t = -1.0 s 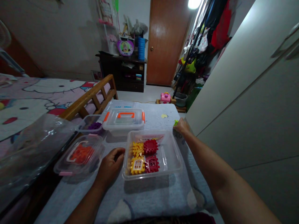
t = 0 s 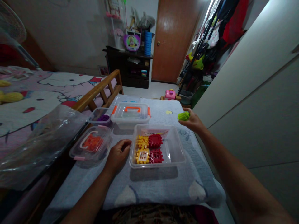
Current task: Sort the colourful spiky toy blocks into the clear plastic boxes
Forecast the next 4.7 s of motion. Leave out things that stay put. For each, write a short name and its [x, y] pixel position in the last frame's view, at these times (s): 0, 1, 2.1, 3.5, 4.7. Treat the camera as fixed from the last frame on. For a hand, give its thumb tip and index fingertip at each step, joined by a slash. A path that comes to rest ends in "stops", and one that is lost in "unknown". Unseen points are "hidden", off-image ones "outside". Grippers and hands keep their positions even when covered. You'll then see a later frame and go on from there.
green spiky blocks: [184, 116] [162, 150] [162, 150] [165, 149] [165, 149]
right hand: [179, 122]/[182, 111] [169, 151]/[155, 137] [167, 151]/[158, 137] [168, 141]/[163, 141] [177, 137]/[174, 137]

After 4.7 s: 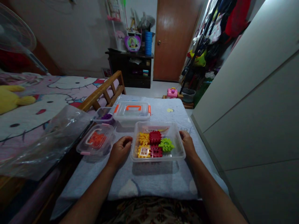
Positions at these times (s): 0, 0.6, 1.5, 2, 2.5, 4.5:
green spiky blocks: [166, 145] [166, 145] [166, 145] [166, 145] [166, 145] [174, 137]
large clear lidless plastic box: [157, 143] [158, 145] [159, 144] [159, 144] [159, 144] [165, 142]
red spiky blocks: [156, 143] [156, 143] [156, 143] [156, 143] [156, 143] [162, 140]
yellow spiky blocks: [144, 146] [144, 146] [144, 146] [144, 146] [144, 146] [154, 147]
left hand: [132, 142]/[133, 140] [132, 142]/[134, 140] [134, 129]/[135, 129] unknown
right hand: [178, 134]/[175, 134] [176, 138]/[173, 137] [176, 138]/[173, 137] [177, 138]/[173, 137] [176, 137]/[173, 137] [182, 142]/[180, 133]

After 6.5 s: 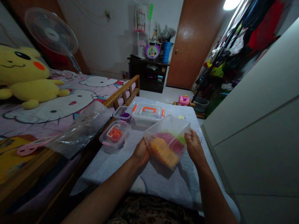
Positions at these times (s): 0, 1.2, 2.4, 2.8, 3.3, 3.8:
green spiky blocks: [179, 138] [172, 142] [175, 143] stops
large clear lidless plastic box: [167, 142] [178, 149] [189, 132] [191, 107] [186, 109] [188, 106]
red spiky blocks: [170, 142] [164, 138] [170, 122] stops
yellow spiky blocks: [163, 152] [156, 149] [154, 151] stops
left hand: [152, 134]/[159, 134] [160, 141]/[159, 132] [173, 136]/[179, 136] [150, 123]/[148, 116] [158, 120]/[160, 113] [180, 112]/[181, 106]
right hand: [186, 133]/[186, 127] [204, 143]/[202, 137] [211, 137]/[210, 135] [202, 115]/[203, 114] [197, 113]/[199, 110] [198, 111]/[200, 108]

